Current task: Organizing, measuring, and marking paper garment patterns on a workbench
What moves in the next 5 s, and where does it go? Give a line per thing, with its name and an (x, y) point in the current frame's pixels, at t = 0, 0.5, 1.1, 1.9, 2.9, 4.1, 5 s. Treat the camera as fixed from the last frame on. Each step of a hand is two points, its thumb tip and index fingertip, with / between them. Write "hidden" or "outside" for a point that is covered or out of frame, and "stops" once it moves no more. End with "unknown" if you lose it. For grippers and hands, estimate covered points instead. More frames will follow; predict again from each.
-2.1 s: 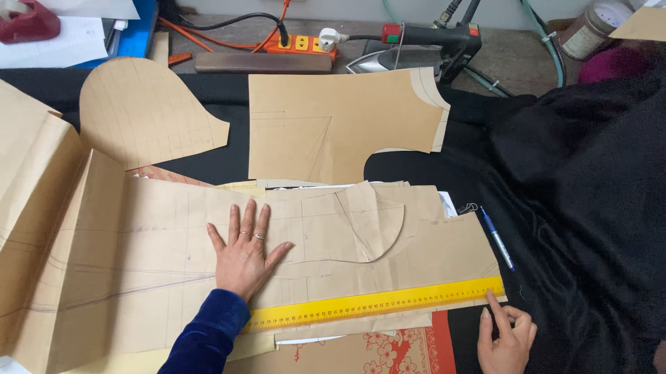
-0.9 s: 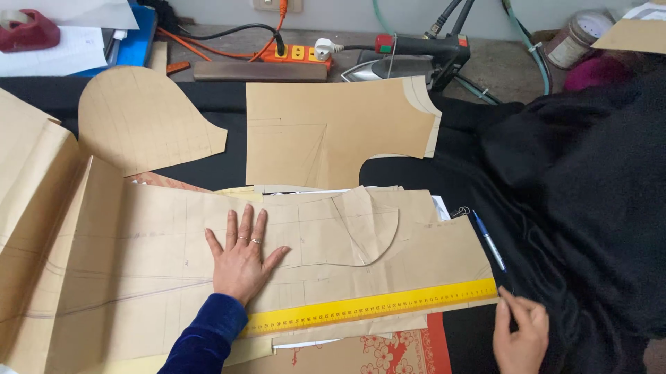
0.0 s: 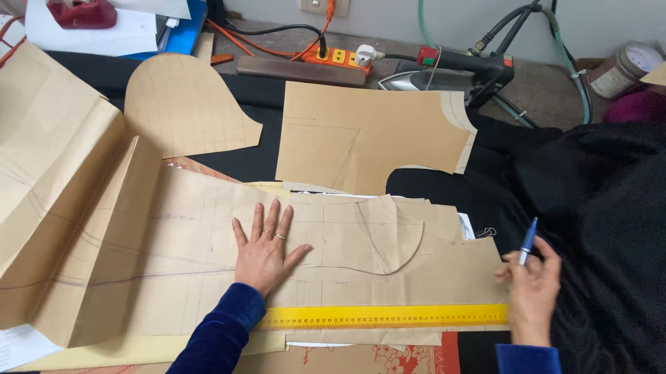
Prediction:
blue pen: (528, 242) (411, 260) (344, 314) (344, 337) stops
right hand: (510, 261)/(530, 239) (419, 259)/(401, 235) (338, 334)/(331, 315) (324, 334)/(321, 325) (325, 337)/(322, 332) stops

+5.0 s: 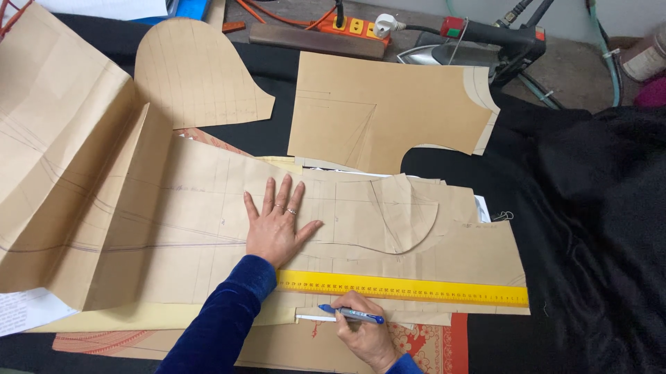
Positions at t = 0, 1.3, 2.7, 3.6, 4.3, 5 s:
left hand: (321, 224)/(301, 183) (320, 224)/(300, 183) (320, 224)/(301, 183) (320, 224)/(301, 183) (314, 221)/(297, 183) (287, 306)/(263, 281)

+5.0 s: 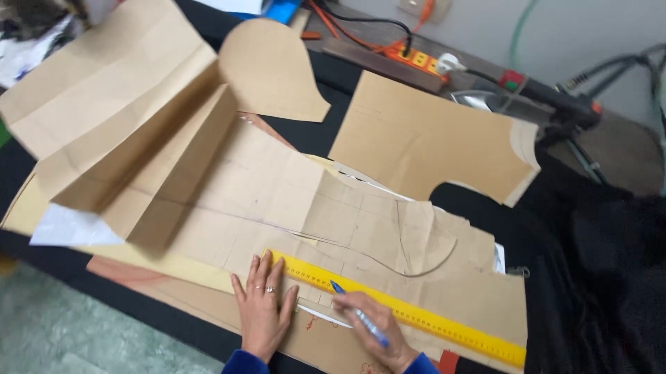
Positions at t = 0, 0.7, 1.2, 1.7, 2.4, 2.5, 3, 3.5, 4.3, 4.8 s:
yellow ruler: (390, 306) (399, 303) (394, 296) (400, 267) (430, 259) (430, 259) (440, 266) (454, 273) (403, 288) (394, 290)
blue pen: (360, 315) (364, 304) (363, 291) (393, 263) (397, 272) (379, 289) (441, 274) (441, 254) (396, 293) (390, 295)
left hand: (295, 286)/(281, 257) (311, 283)/(288, 253) (311, 278)/(286, 247) (311, 280)/(290, 249) (312, 281)/(293, 249) (312, 281)/(293, 249) (312, 282)/(294, 249) (311, 282)/(293, 250) (309, 286)/(298, 250) (308, 285)/(302, 253)
right hand: (347, 312)/(335, 297) (360, 300)/(349, 289) (364, 300)/(347, 276) (391, 278)/(378, 249) (384, 272)/(373, 258) (366, 290)/(356, 277) (426, 279)/(426, 254) (432, 273)/(426, 243) (390, 299)/(380, 279) (385, 305)/(375, 282)

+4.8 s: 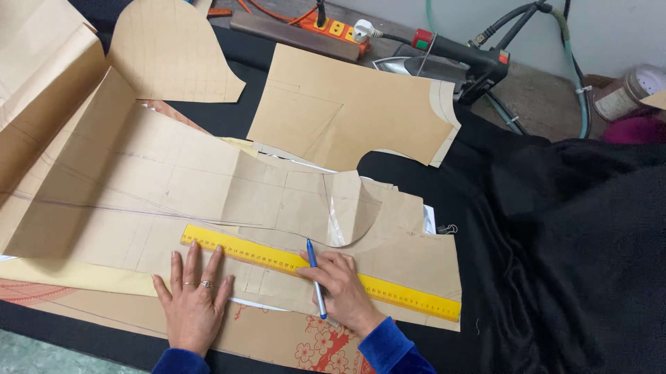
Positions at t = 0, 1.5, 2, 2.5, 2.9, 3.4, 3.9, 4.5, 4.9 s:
blue pen: (316, 278) (327, 269) (449, 209) (468, 198) hidden hidden hidden (473, 218) (473, 218)
right hand: (313, 289)/(297, 267) (322, 271)/(314, 248) (455, 210)/(441, 193) (470, 217)/(455, 205) (467, 207)/(464, 194) (439, 149)/(445, 145) (430, 156)/(433, 153) (371, 298)/(379, 280) (365, 295)/(375, 281)

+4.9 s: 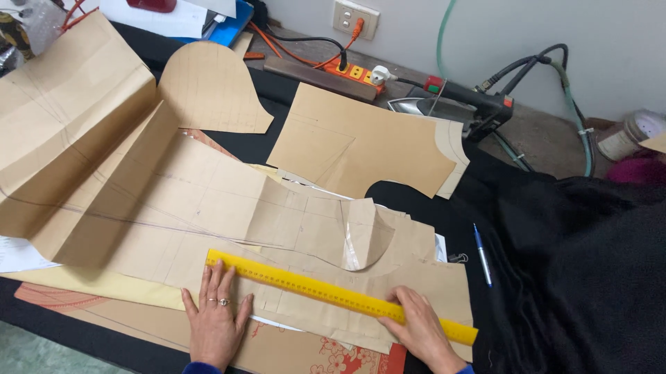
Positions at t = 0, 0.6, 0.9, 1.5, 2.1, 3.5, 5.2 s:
yellow ruler: (338, 296) (511, 270) (495, 265) (495, 295) stops
long folded brown paper dress pattern: (208, 224) (208, 224) (208, 224) (208, 224) (208, 224) (213, 224) (117, 134)
left hand: (250, 300)/(232, 269) (249, 298)/(234, 267) (250, 298)/(235, 267) (248, 300)/(234, 269) (277, 335)/(265, 281) (264, 313)/(260, 261) (47, 222)/(19, 228)
right hand: (378, 321)/(388, 307) (496, 334)/(523, 328) (488, 334)/(514, 318) (460, 354)/(458, 342) (395, 357)/(383, 340) (386, 304)/(369, 298) (375, 304)/(386, 285)

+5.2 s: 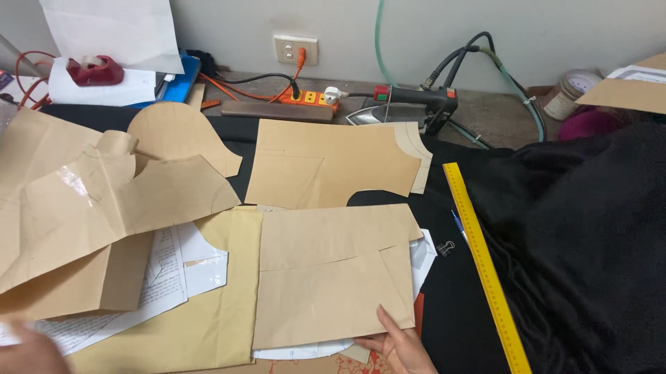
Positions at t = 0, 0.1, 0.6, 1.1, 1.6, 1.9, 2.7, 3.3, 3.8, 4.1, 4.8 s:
rectangular brown paper pattern with dart slit: (335, 274) (333, 275) (361, 207) (255, 210) (172, 213) (125, 215) stops
brown paper half-sleeve pattern with notch: hidden hidden (347, 271) (347, 271) (347, 271) (347, 271) (343, 262) (343, 259) stops
left hand: (37, 316)/(10, 330) (86, 317)/(56, 315) (295, 290)/(317, 252) unknown
right hand: (379, 309)/(385, 288) (375, 308)/(383, 290) (463, 306)/(432, 263) (427, 298)/(416, 293) (417, 298)/(407, 294) (416, 299)/(406, 295) (418, 299)/(409, 298) (407, 299)/(402, 296) (392, 296)/(383, 285) (381, 297)/(373, 288) (374, 295)/(366, 282)

